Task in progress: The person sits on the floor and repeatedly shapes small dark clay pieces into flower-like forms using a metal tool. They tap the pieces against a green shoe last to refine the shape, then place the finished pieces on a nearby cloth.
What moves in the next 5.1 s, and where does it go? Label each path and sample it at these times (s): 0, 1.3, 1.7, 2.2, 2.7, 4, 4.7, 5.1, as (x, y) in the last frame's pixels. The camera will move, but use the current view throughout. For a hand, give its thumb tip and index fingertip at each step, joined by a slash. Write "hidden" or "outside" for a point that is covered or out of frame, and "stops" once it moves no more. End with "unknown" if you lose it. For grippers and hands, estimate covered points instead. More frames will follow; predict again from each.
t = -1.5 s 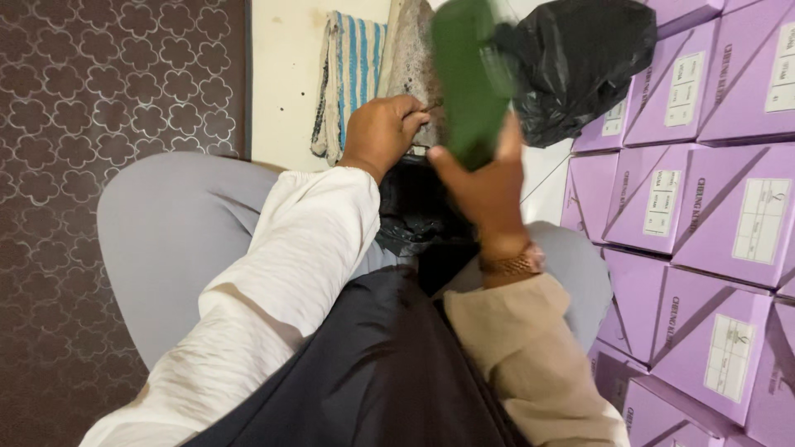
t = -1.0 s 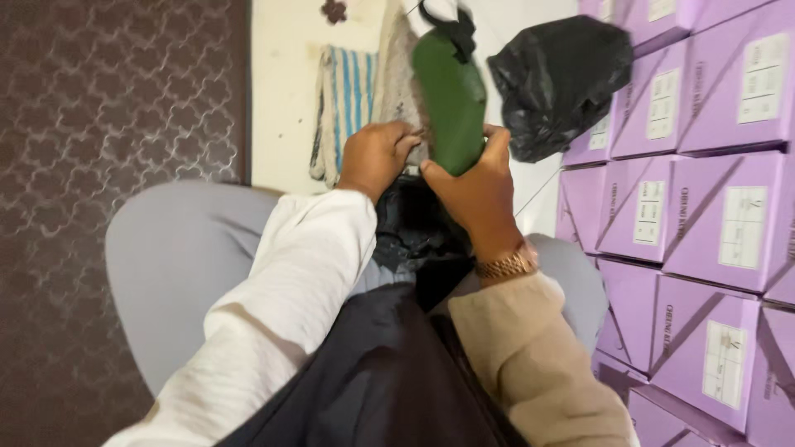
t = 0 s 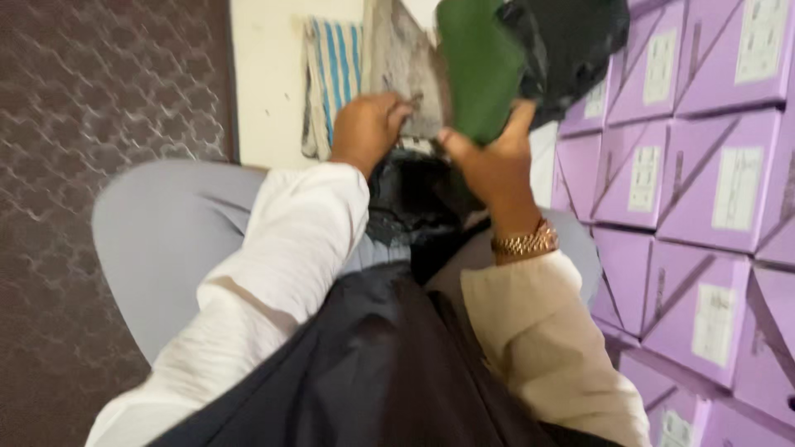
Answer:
green shoe last: (479, 65) (498, 121) stops
metal hole punch tool: (411, 101) (429, 109) (450, 104) (481, 97) (483, 106) (481, 110) (424, 173) (450, 149)
left hand: (410, 106)/(403, 107) (413, 107)/(415, 96) (413, 103)/(418, 92) (405, 95)/(400, 72) (416, 102)/(414, 92) (421, 151)/(423, 151) (384, 194)/(386, 191) (392, 144)/(394, 134)
right hand: (448, 133)/(499, 107) (420, 130)/(436, 92) (445, 108)/(448, 96) (502, 97)/(496, 98) (471, 95)/(467, 90) (479, 106)/(476, 111) (416, 195)/(420, 177) (430, 161)/(417, 148)

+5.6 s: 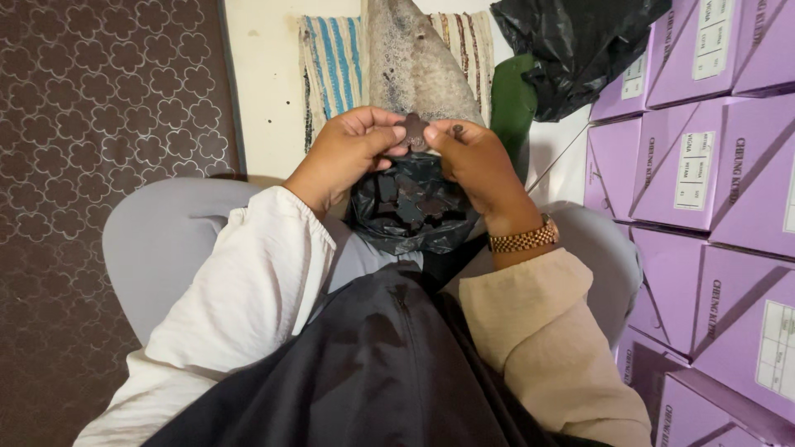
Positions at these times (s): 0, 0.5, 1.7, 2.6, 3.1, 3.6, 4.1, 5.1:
metal hole punch tool: (456, 132) (476, 111) (465, 114) (466, 114) (456, 117) (476, 101) (477, 104) (424, 95)
dark brown flower-shaped piece: (415, 132) (399, 85) (415, 94) (425, 96) (418, 102) (387, 89) (400, 100) (399, 101)
left hand: (399, 131)/(403, 125) (392, 96)/(396, 81) (406, 112)/(404, 94) (406, 98)/(413, 98) (404, 97)/(413, 102) (374, 92)/(375, 82) (391, 103)/(386, 93) (391, 116)/(383, 102)
right hand: (431, 132)/(424, 133) (460, 103)/(446, 106) (429, 116)/(428, 104) (441, 110)/(436, 108) (428, 114)/(422, 112) (457, 102)/(451, 107) (501, 82)/(478, 97) (419, 98)/(420, 88)

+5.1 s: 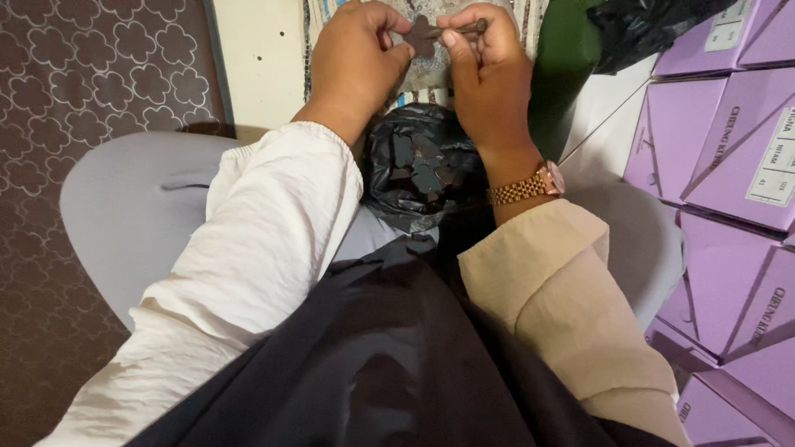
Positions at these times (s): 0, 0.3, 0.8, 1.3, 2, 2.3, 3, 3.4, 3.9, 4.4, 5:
green shoe last: (563, 62) (563, 62) (563, 62) (563, 62) (564, 53) (567, 53) outside outside outside outside outside
metal hole punch tool: (456, 30) (451, 33) (443, 33) (439, 25) (432, 14) (433, 8) (433, 9) (434, 10) (435, 7) (433, 13) outside
left hand: (409, 53)/(400, 34) (386, 60)/(369, 14) (410, 46)/(417, 15) (428, 35)/outside (437, 25)/(429, 17) (436, 22)/(431, 10) (425, 21)/(426, 11) (435, 24)/(430, 14) (435, 19)/(435, 4) stops
right hand: (449, 34)/(452, 20) (445, 32)/(449, 23) (444, 34)/(445, 23) (435, 33)/(437, 16) (512, 107)/(584, 75) (517, 105)/(561, 96) (412, 82)/(484, 5) (475, 42)/outside (464, 59)/outside (453, 90)/(534, 39) (533, 72)/(629, 36)

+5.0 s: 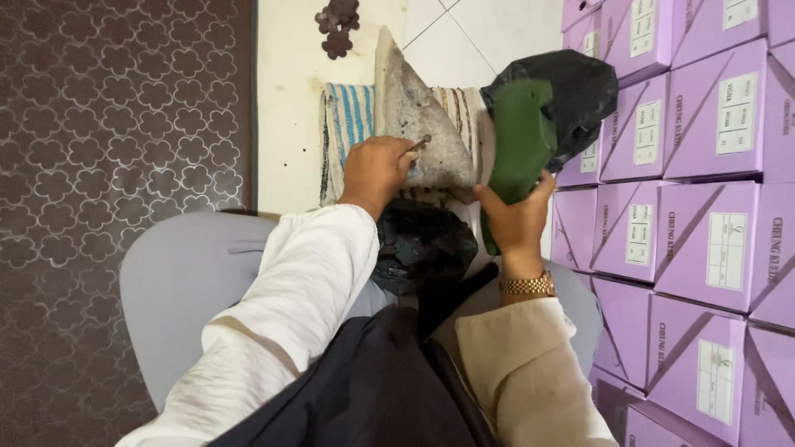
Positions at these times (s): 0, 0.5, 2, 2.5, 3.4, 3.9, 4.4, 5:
green shoe last: (519, 144) (519, 182) (525, 180) stops
metal hole punch tool: (419, 144) (397, 119) (467, 174) (487, 176) (517, 163) (519, 171) (498, 184) (470, 181)
dark brown flower-shaped piece: hidden (409, 147) (441, 155) (413, 144) hidden hidden hidden hidden
dark brown flower-shaped piece: hidden hidden hidden hidden hidden hidden (429, 200) (411, 165)
left hand: (415, 155)/(412, 147) (411, 137)/(411, 133) (432, 161)/(436, 149) (408, 140)/(413, 134) (385, 130)/(391, 132) (413, 260)/(418, 259) (407, 200)/(414, 192) (389, 167)/(404, 156)
right hand: (479, 188)/(534, 170) (491, 204)/(533, 203) (456, 170)/(467, 171) (482, 168)/(484, 168) (535, 162)/(527, 165) (540, 165)/(531, 170) (515, 178)/(508, 185) (477, 176)/(479, 178)

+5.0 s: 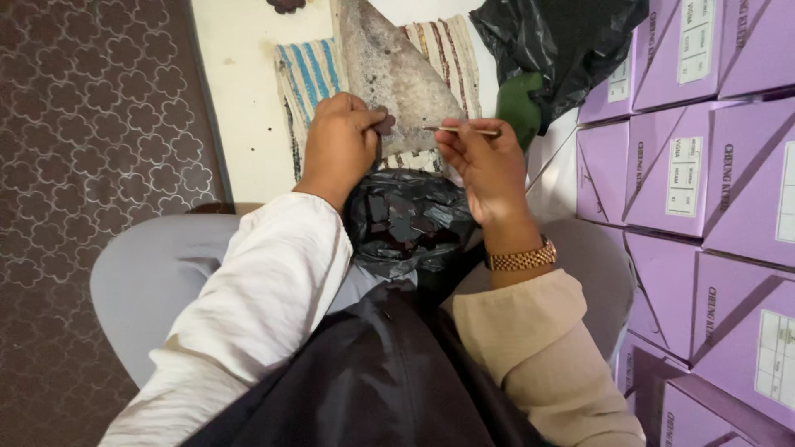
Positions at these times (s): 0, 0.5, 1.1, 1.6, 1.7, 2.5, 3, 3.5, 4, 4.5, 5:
green shoe last: (518, 114) (518, 114) (518, 114) (518, 114) (518, 114) (518, 114) (518, 114) (518, 114) (518, 114) (515, 129) (534, 124)
metal hole punch tool: (462, 129) (446, 124) (420, 124) (416, 122) (412, 122) (401, 125) (395, 113) (392, 116) (397, 121) (386, 107) (384, 102)
left hand: (366, 127)/(380, 112) (381, 129)/(378, 122) (370, 124)/(370, 105) (366, 119)/(356, 98) (365, 118)/(356, 97) (376, 134)/(365, 115) (359, 127)/(354, 98) (383, 119)/(384, 108) (387, 118)/(388, 104) (392, 114)/(384, 103) (393, 111)/(386, 102)
right hand: (470, 122)/(473, 124) (449, 120)/(455, 117) (419, 126)/(426, 118) (415, 126)/(420, 117) (408, 126)/(414, 116) (398, 127)/(400, 118) (387, 115)/(395, 111) (382, 121)/(387, 113) (393, 124)/(399, 110) (480, 173)/(546, 152) (510, 136)/(500, 150)

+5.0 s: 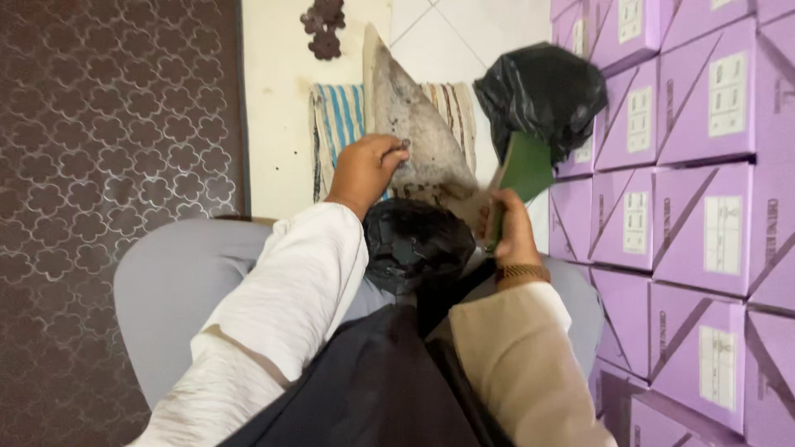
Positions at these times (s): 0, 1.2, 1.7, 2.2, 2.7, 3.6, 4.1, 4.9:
green shoe last: (522, 176) (510, 82) (434, 93) (432, 120) (497, 154) (486, 164) stops
metal hole punch tool: (400, 145) (404, 147) (403, 149) (403, 146) (403, 143) (392, 139) (401, 150) (419, 148)
left hand: (407, 154)/(401, 146) (405, 156)/(400, 147) (405, 154)/(400, 147) (408, 152)/(403, 144) (404, 154)/(401, 140) (392, 156)/(389, 136) (387, 159)/(391, 133) (381, 142)/(377, 133)
right hand: (495, 187)/(485, 198) (447, 177)/(470, 161) (433, 174)/(487, 110) (424, 192)/(470, 147) (475, 195)/(521, 173) (469, 200)/(515, 172) (399, 150)/(399, 138) (417, 150)/(417, 139)

